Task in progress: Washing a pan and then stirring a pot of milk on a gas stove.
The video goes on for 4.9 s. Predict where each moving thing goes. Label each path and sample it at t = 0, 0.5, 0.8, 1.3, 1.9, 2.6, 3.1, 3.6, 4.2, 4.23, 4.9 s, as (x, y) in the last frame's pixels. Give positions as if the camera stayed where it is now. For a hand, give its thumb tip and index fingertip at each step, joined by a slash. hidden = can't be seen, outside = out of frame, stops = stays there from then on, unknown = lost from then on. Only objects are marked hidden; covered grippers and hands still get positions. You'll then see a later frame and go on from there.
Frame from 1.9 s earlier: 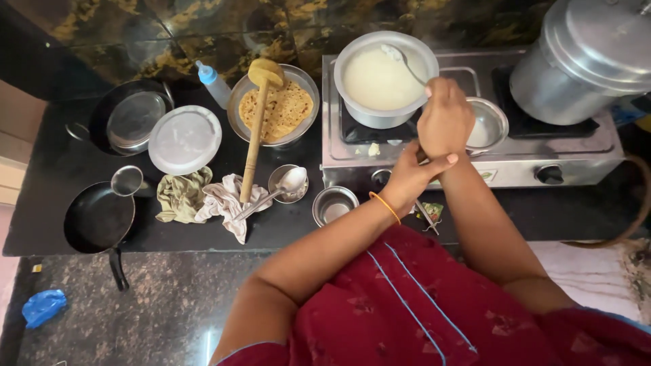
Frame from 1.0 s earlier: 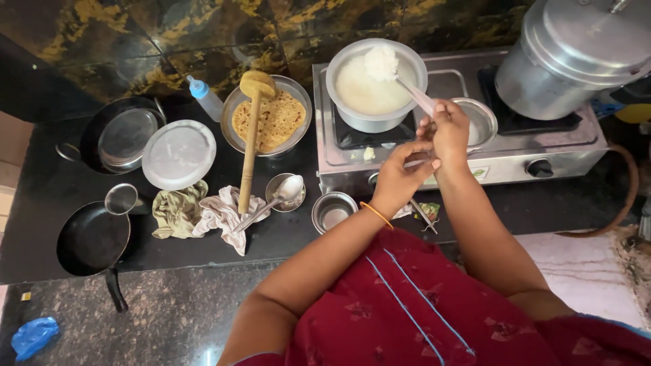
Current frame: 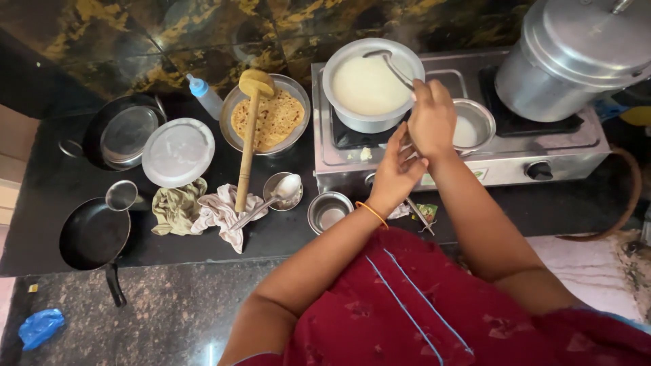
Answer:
long-handled steel ladle: (395, 70) (409, 99) (391, 100) (398, 83) (402, 82) (423, 84) (409, 81) (379, 59) (229, 150) (228, 152) (184, 158)
left hand: (425, 162)/(406, 125) (434, 163)/(425, 121) (454, 189)/(447, 136) (456, 199)/(454, 142) (454, 199)/(450, 144) (439, 197)/(429, 138) (427, 200)/(420, 142) (372, 180)/(348, 134) (210, 202)/(197, 195) (206, 205)/(193, 198) (217, 208)/(195, 187)
right hand: (421, 102)/(417, 83) (418, 97)/(417, 108) (429, 108)/(422, 117) (439, 106)/(429, 112) (442, 103)/(432, 111) (451, 98)/(445, 91) (445, 105)/(438, 96) (426, 78)/(417, 80) (256, 161)/(256, 158) (254, 163)/(254, 161) (234, 179)/(242, 153)

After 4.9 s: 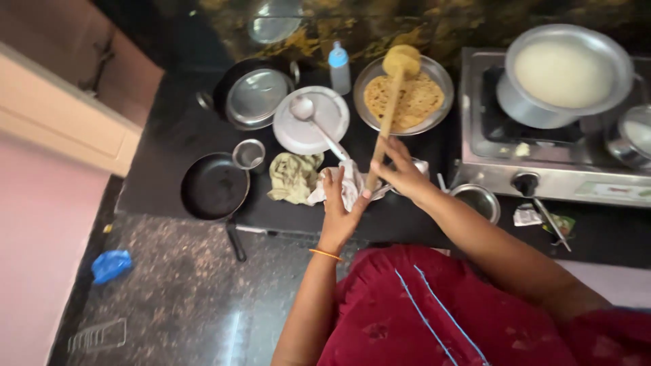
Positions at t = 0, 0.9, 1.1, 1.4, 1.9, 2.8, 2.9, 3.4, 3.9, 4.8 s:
left hand: (368, 195)/(341, 169) (467, 201)/(457, 189) (498, 205)/(492, 166) (501, 185)/(478, 198) (547, 197)/(539, 171) (507, 188)/(491, 204) (529, 194)/(520, 191) (551, 194)/(541, 197) (552, 193)/(541, 182) (530, 195)/(513, 198)
right hand: (374, 165)/(381, 138) (513, 194)/(550, 167) (518, 198)/(574, 151) (561, 180)/(574, 191) (594, 184)/(621, 159) (592, 177)/(604, 184) (587, 183)/(605, 171) (596, 192)/(611, 175) (612, 193)/(646, 169) (591, 192)/(597, 195)

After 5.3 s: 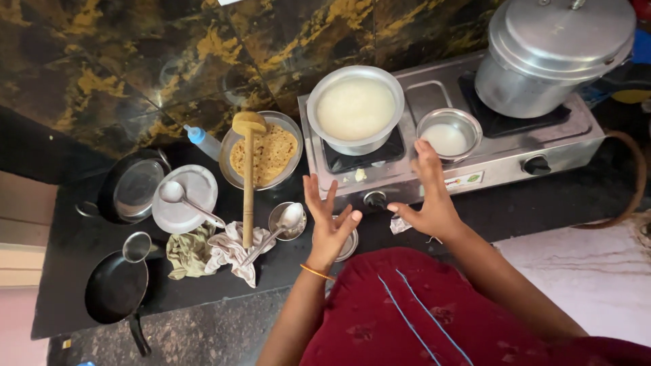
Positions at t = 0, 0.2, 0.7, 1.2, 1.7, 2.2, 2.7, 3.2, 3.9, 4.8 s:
left hand: (359, 214)/(305, 177) (358, 213)/(304, 177) (358, 211)/(343, 226) (382, 216)/(329, 180) (369, 217)/(362, 221) (358, 227)/(311, 193) (333, 230)/(282, 195) (316, 227)/(292, 217) (337, 216)/(287, 184) (336, 214)/(266, 194)
right hand: (390, 204)/(425, 149) (402, 194)/(443, 138) (394, 199)/(414, 202) (395, 203)/(411, 143) (385, 201)/(398, 199) (368, 204)/(390, 152) (354, 218)/(351, 171) (364, 194)/(351, 180) (374, 191)/(384, 141) (374, 172)/(418, 117)

